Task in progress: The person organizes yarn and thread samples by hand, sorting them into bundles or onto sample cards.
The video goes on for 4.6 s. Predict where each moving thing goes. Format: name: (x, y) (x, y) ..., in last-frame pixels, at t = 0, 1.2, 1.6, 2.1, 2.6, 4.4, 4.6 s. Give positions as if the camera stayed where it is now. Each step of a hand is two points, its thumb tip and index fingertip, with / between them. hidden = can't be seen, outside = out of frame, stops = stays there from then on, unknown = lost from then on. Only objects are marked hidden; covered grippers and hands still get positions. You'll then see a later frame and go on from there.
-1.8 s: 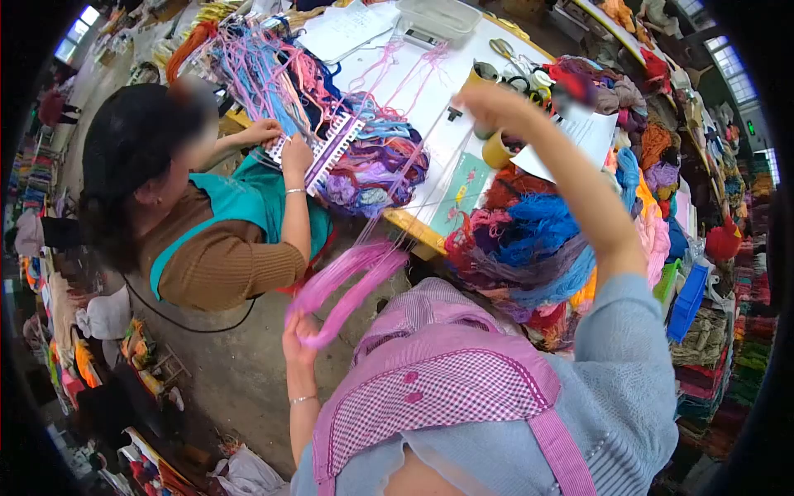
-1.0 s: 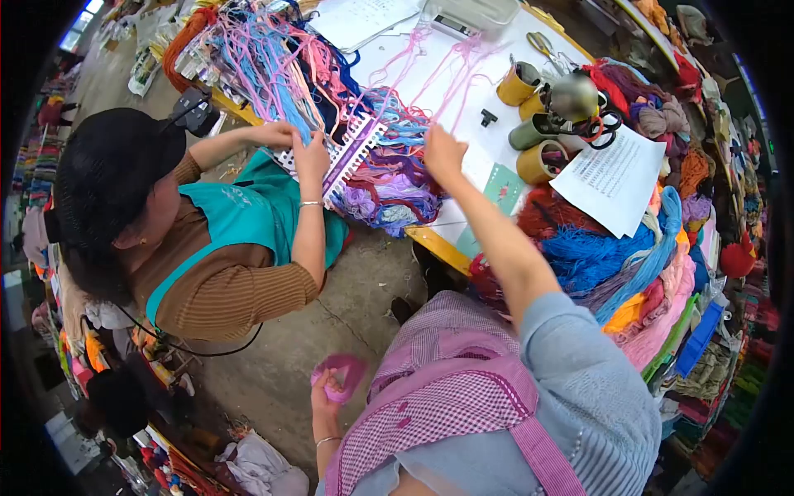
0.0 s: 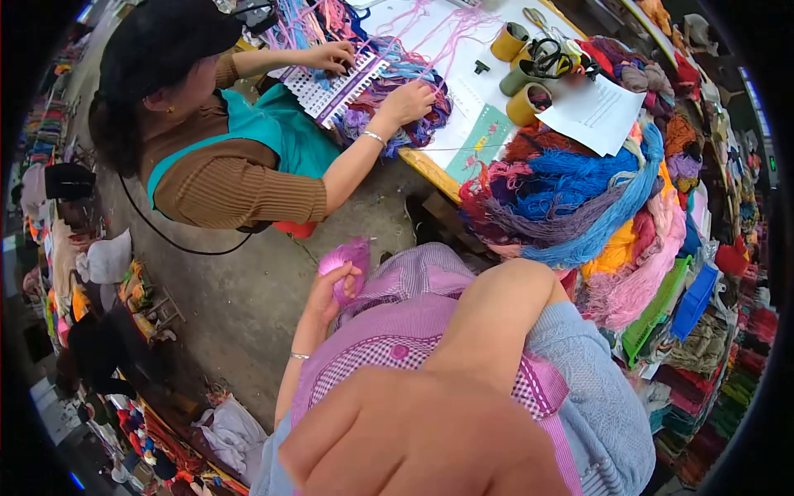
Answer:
orchid-pink thread skein: (345, 263) (384, 224) (379, 210) (374, 198) (380, 192) hidden (327, 282)
orchid-pink thread strands: hidden hidden hidden (412, 176) (412, 172) hidden outside
left hand: (348, 263)/(355, 273) (399, 214)/(423, 204) (409, 197)/(426, 187) (400, 181)/(425, 168) (383, 159)/(420, 156) unknown

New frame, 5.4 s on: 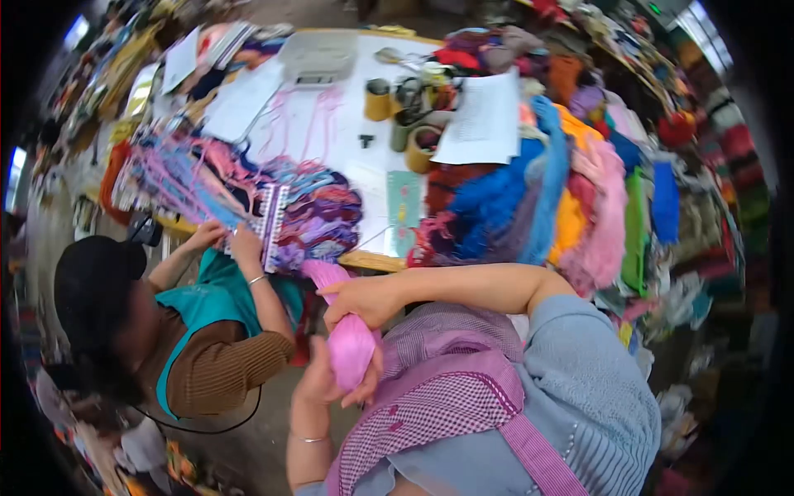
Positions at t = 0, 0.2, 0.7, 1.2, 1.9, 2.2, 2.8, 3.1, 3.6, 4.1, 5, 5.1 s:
orchid-pink thread skein: (347, 335) (388, 337) (489, 319) (507, 235) (606, 176) (541, 177) (536, 178) stops
light pink thread skein: (602, 211) (602, 211) (602, 211) (602, 211) (602, 211) (602, 211) (602, 211) (609, 167) (620, 176) (512, 223) (454, 296) (467, 323)
left hand: (312, 332)/(375, 351) (398, 349)/(418, 335) (558, 356)/(540, 274) (517, 257)/(511, 244) (624, 167)/(619, 134) (535, 187)/(532, 154) (528, 195)/(528, 165) (489, 188)/(492, 166) (479, 214)/(485, 207) (539, 251)/(532, 230) (488, 386)/(478, 361) (510, 374)/(500, 319)
right hand: (360, 333)/(331, 329) (427, 358)/(411, 346) (527, 283)/(469, 279) (522, 262)/(517, 236) (580, 193)/(592, 174) (555, 138)/(573, 126) (551, 139)/(567, 127) (597, 166)/(605, 157) (616, 180)/(637, 175) (566, 283)/(602, 216) (487, 326)/(479, 303) (492, 364)/(493, 336)

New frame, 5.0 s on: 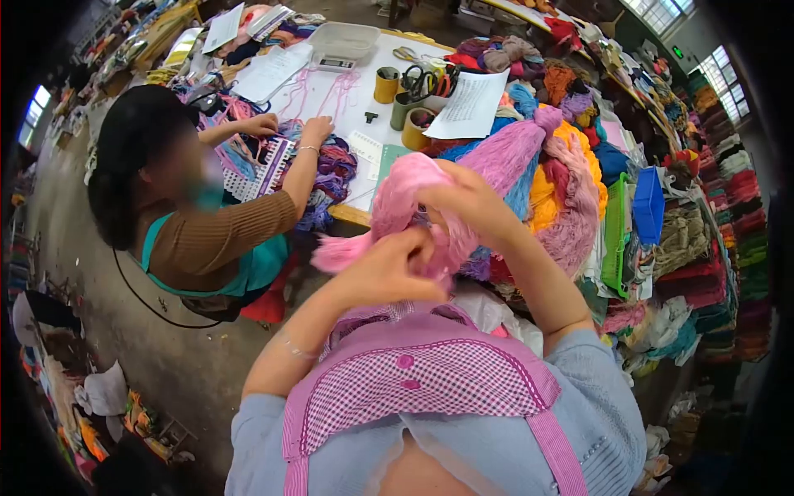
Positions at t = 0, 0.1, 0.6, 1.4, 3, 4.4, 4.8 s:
light pink thread skein: (409, 205) (419, 219) (413, 187) (397, 196) (287, 193) (263, 214) (309, 278)
light pink thread strands: hidden hidden (427, 186) (413, 186) (339, 177) hidden (291, 89)
left hand: (429, 280)/(422, 256) (440, 234)/(442, 206) (414, 189)/(435, 173) (415, 187)/(420, 172) (319, 179)/(335, 166) (252, 205)/(261, 210) (321, 321)/(330, 323)
right hand: (425, 201)/(422, 186) (424, 225)/(427, 201) (451, 193)/(440, 192) (437, 197)/(424, 194) (353, 177)/(344, 181) (260, 11)/(263, 10) (285, 132)/(284, 129)

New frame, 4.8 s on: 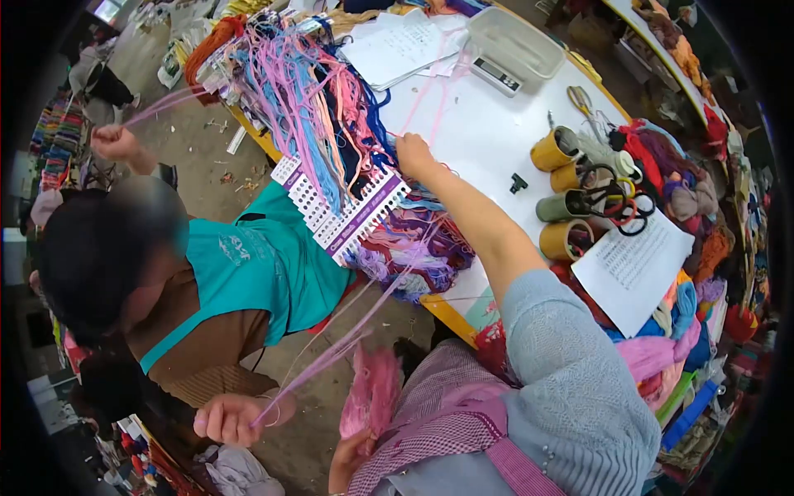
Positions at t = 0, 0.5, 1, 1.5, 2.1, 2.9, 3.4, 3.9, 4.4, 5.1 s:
light pink thread skein: (370, 394) (407, 435) outside (375, 489) (384, 488) (392, 481) (379, 408) (333, 424) (365, 393) (399, 494)
light pink thread strands: (428, 89) (430, 109) stops
light pink thread strands: hidden hidden hidden (438, 441) (443, 438) (455, 429) (467, 308) (543, 33) (470, 119) (470, 123)
left hand: (365, 431)/(373, 437) (450, 470)/(440, 411) outside/(458, 463) outside/(437, 472) (420, 492)/(438, 469) (439, 485)/(452, 462) (350, 425)/(347, 440) (331, 410)/(335, 420) (345, 429)/(352, 439) outside/(445, 471)
right hand: (402, 151)/(401, 145) (441, 428)/(429, 410) (457, 491)/(451, 483) (447, 495)/(440, 490) outside/(442, 491) (449, 487)/(441, 475) (533, 310)/(531, 310) outside (446, 185)/(442, 177) (443, 491)/(439, 483)

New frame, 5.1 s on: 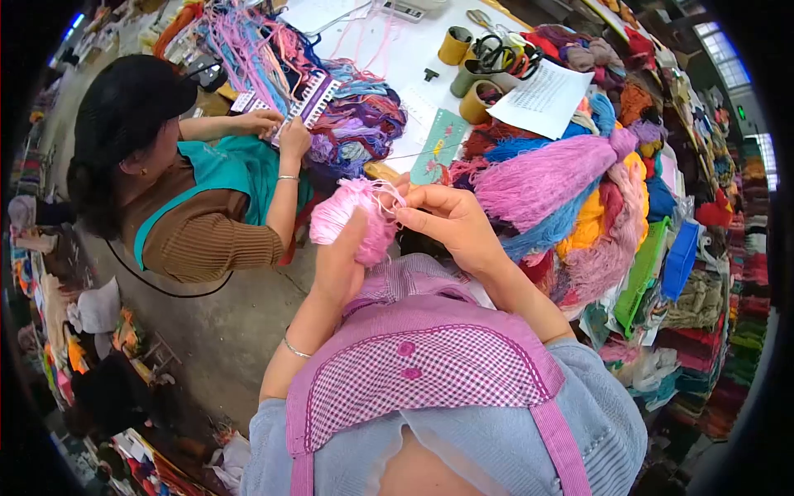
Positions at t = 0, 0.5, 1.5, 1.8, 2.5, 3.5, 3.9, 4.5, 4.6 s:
light pink thread skein: (354, 218) (346, 237) (331, 221) (328, 244) (296, 331) (360, 207) (351, 224) (332, 233) (331, 233)
light pink thread strands: (391, 198) (388, 212) (377, 189) (386, 161) outside (410, 49) stops
light pink thread strands: hidden hidden hidden hidden hidden hidden (399, 212) (383, 216) (382, 209)
left hand: (363, 205)/(394, 183) (384, 223)/(390, 199) (344, 206)/(363, 188) (304, 260)/(304, 282) (298, 314)/(299, 326) (298, 186)/(370, 162) (378, 210)/(390, 191) (369, 221)/(373, 199) (364, 217)/(371, 196)
right hand: (404, 217)/(398, 217) (412, 233)/(396, 232) (388, 197)/(383, 202) (412, 113)/(416, 123) outside (389, 176)/(387, 185) (415, 218)/(403, 218) (397, 229)/(391, 226) (402, 213)/(392, 214)

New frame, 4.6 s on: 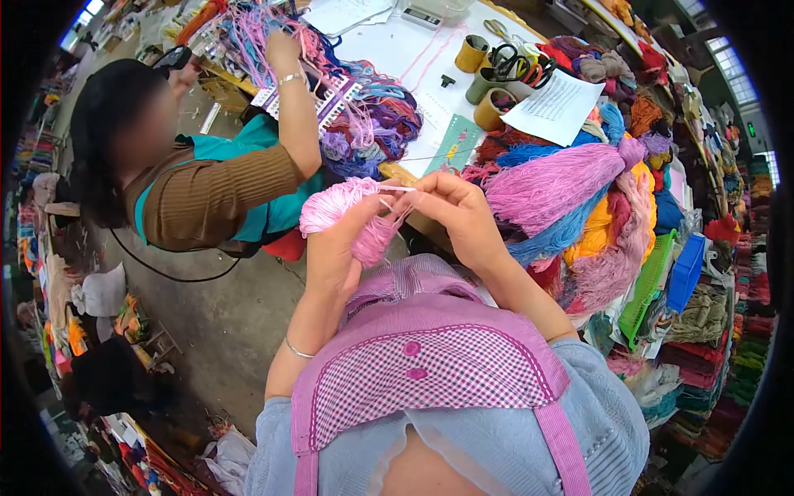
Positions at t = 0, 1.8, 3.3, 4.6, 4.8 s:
light pink thread skein: (347, 215) (287, 309) (312, 221) (300, 215) (301, 226)
light pink thread strands: (397, 192) outside (426, 53) stops
left hand: (380, 200)/(387, 182) (292, 297)/(300, 299) (330, 198)/(342, 181) (320, 198)/(330, 179) (283, 212)/(299, 214)
right hand: (416, 199)/(406, 201) outside (362, 212)/(354, 213) (350, 190)/(346, 190) (369, 182)/(372, 198)

